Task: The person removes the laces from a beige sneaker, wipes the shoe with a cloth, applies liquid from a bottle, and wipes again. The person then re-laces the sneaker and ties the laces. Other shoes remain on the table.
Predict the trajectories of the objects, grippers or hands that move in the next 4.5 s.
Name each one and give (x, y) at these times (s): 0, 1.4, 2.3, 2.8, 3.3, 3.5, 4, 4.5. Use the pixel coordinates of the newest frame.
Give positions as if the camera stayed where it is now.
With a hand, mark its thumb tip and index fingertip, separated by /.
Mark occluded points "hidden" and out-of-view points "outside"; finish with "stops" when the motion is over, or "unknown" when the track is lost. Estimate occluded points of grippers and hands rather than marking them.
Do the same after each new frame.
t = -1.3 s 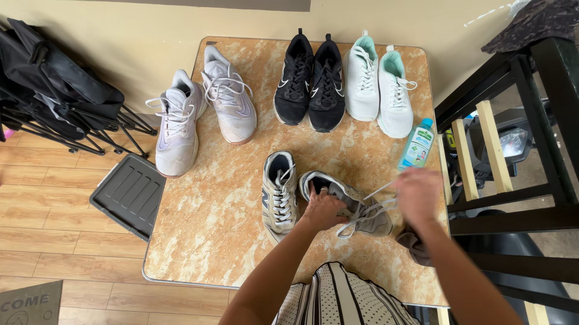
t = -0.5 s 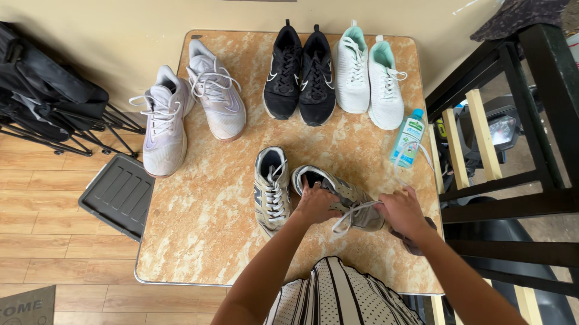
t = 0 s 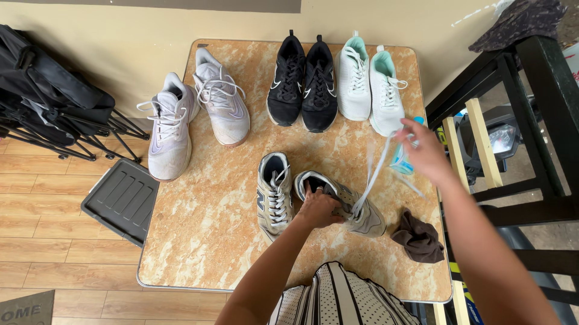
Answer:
beige sneaker with navy N logo: (342, 202) (332, 200) stops
light gray shoelace: (373, 179) (364, 177) (371, 177) (364, 184) (363, 182) (362, 182) (369, 184) (369, 182)
left hand: (344, 224)/(340, 208) (333, 213)/(331, 205) (333, 208)/(331, 206) (337, 210)/(333, 206) (334, 212)/(334, 204) (337, 213)/(335, 204) (337, 211)/(334, 203) (337, 220)/(334, 202)
right hand: (401, 131)/(397, 134) (352, 235)/(358, 237) (333, 225)/(352, 220) (379, 265)/(398, 270) (342, 231)/(351, 240) (357, 257)/(373, 264) (357, 221)/(366, 229) (353, 210)/(351, 213)

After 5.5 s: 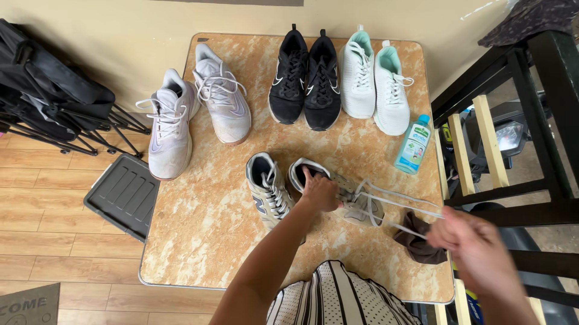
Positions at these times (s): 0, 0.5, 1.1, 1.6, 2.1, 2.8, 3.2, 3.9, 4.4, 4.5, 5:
beige sneaker with navy N logo: (338, 192) (329, 191) (322, 185) (325, 187) (329, 192) (338, 212) (334, 209) (328, 208) stops
light gray shoelace: (389, 202) (461, 237) (413, 223) (397, 201) (344, 144) stops
dark brown cloth: (418, 241) (418, 241) (418, 241) (418, 241) (413, 244) (382, 192) (351, 228) (368, 214) (349, 178) (345, 178) (337, 201)
left hand: (341, 207)/(336, 194) (329, 206)/(321, 195) (342, 213)/(330, 191) (331, 210)/(328, 195) (325, 173)/(317, 168) (352, 188)/(341, 189) (339, 187)/(334, 190) (327, 180)/(324, 185) (329, 179)/(324, 184) stops
right hand: (448, 208)/(462, 242) (480, 216)/(474, 226) (351, 207)/(356, 211) (372, 212)/(367, 213) (404, 241)/(424, 231) (382, 189)/(387, 172) (352, 228)/(355, 220) (363, 203)/(368, 199) (350, 181)/(347, 168) (347, 183)/(346, 168) (346, 202)/(340, 199)

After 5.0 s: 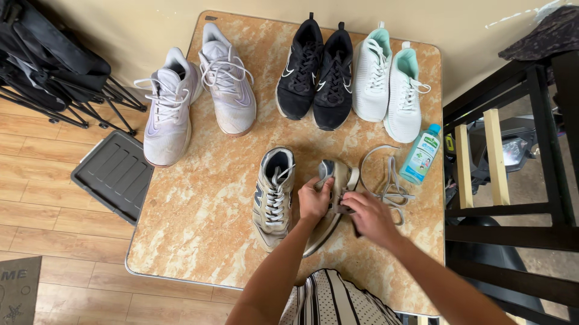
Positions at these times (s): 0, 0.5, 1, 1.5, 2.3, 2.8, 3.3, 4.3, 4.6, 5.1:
beige sneaker with navy N logo: (329, 208) (331, 209) (333, 206) (333, 202) (330, 207) (330, 205) (334, 200) (360, 197) (342, 197) (351, 193)
dark brown cloth: (351, 214) (348, 212) (340, 220) (304, 267) (359, 204) (355, 177) (317, 245) (372, 225) (354, 220) (392, 175)
left hand: (332, 179)/(326, 182) (334, 182)/(327, 181) (335, 180)/(326, 181) (333, 179)/(327, 185) (332, 180)/(324, 180) (333, 180)/(321, 178) (329, 178)/(321, 185) (313, 218)/(332, 213) (331, 196)/(312, 195) (349, 196)/(321, 183)
right hand: (351, 207)/(345, 203) (354, 212)/(342, 213) (347, 212)/(340, 213) (304, 271)/(306, 268) (362, 190)/(348, 191) (365, 181)/(353, 180) (323, 245)/(314, 245) (368, 208)/(366, 199) (344, 210)/(343, 202) (388, 173)/(385, 158)

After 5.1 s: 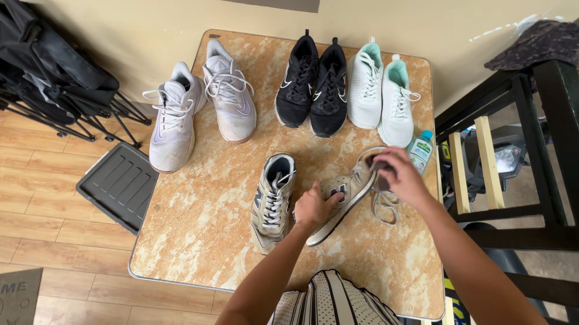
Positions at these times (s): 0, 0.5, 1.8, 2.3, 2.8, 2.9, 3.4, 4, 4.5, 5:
beige sneaker with navy N logo: (346, 194) (342, 197) (342, 196) (346, 194) (344, 200) (345, 199) (340, 199) (345, 199) (347, 196) (332, 188)
dark brown cloth: (384, 174) (368, 188) (348, 212) (324, 242) (379, 201) (380, 174) (379, 185) (346, 225) (339, 252) (393, 241)
right hand: (380, 173)/(377, 159) (377, 192)/(365, 182) (357, 218)/(347, 208) (330, 247)/(320, 240) (384, 192)/(375, 182) (384, 172)/(382, 158) (390, 183)/(376, 174) (350, 230)/(338, 222) (310, 263)/(311, 264) (397, 223)/(393, 219)

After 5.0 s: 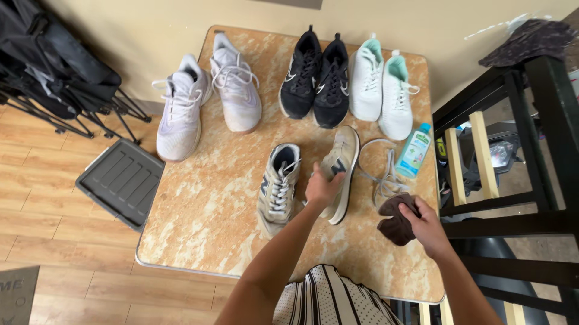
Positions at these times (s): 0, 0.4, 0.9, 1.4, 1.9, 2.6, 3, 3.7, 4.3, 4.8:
beige sneaker with navy N logo: (337, 173) (338, 169) (338, 171) (343, 163) (343, 163) (343, 163) (339, 168) stops
dark brown cloth: (398, 219) (400, 236) (400, 233) (400, 233) (400, 233) (400, 233) (400, 233) (400, 233) (400, 233) (385, 189)
clear bottle with blue cap: (413, 152) (413, 152) (413, 152) (407, 163) (398, 213) (394, 226) (396, 221) (397, 179) (403, 164) (400, 157)
left hand: (345, 174)/(317, 163) (344, 180)/(322, 192) (344, 183)/(322, 199) (363, 151)/(350, 134) (385, 174)/(383, 169) (356, 165)/(360, 174) (316, 161)/(319, 163) (327, 177)/(319, 179) (341, 177)/(325, 190) (337, 176)/(324, 190)
right hand: (400, 205)/(397, 201) (389, 220)/(391, 216) (420, 134)/(440, 137) (403, 164)/(402, 150) (396, 208)/(382, 185) (376, 223)/(371, 208) (373, 224)/(377, 201) (374, 178)/(389, 151) (403, 154)/(439, 145) (387, 180)/(397, 168)

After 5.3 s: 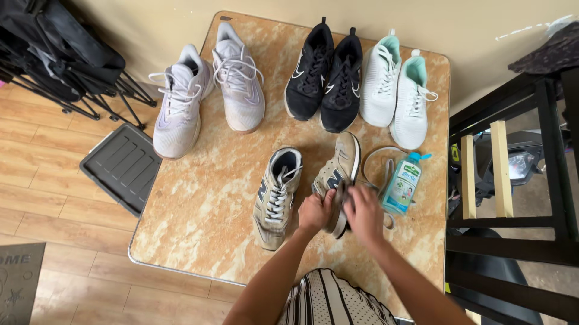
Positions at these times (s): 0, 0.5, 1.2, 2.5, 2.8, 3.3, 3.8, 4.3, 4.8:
beige sneaker with navy N logo: (277, 197) (277, 197) (277, 197) (277, 197) (277, 197) (277, 197) (277, 197) (276, 195) (337, 203)
dark brown cloth: (347, 206) (348, 247) (354, 220) (359, 212) (351, 212) (354, 225) (357, 195) (355, 218) (380, 232)
left hand: (334, 189)/(323, 204) (333, 190)/(322, 203) (339, 211)/(328, 207) (339, 205)/(320, 213) (336, 197)/(320, 208) (335, 196)/(321, 207) (336, 198)/(320, 201) (277, 175)/(261, 158) (331, 205)/(320, 157)
right hand: (349, 198)/(351, 188) (352, 244)/(349, 233) (346, 210)/(354, 197) (355, 199)/(359, 188) (350, 218)/(340, 216) (349, 218)/(337, 216) (362, 202)/(349, 195) (357, 210)/(350, 201) (372, 193)/(371, 169)

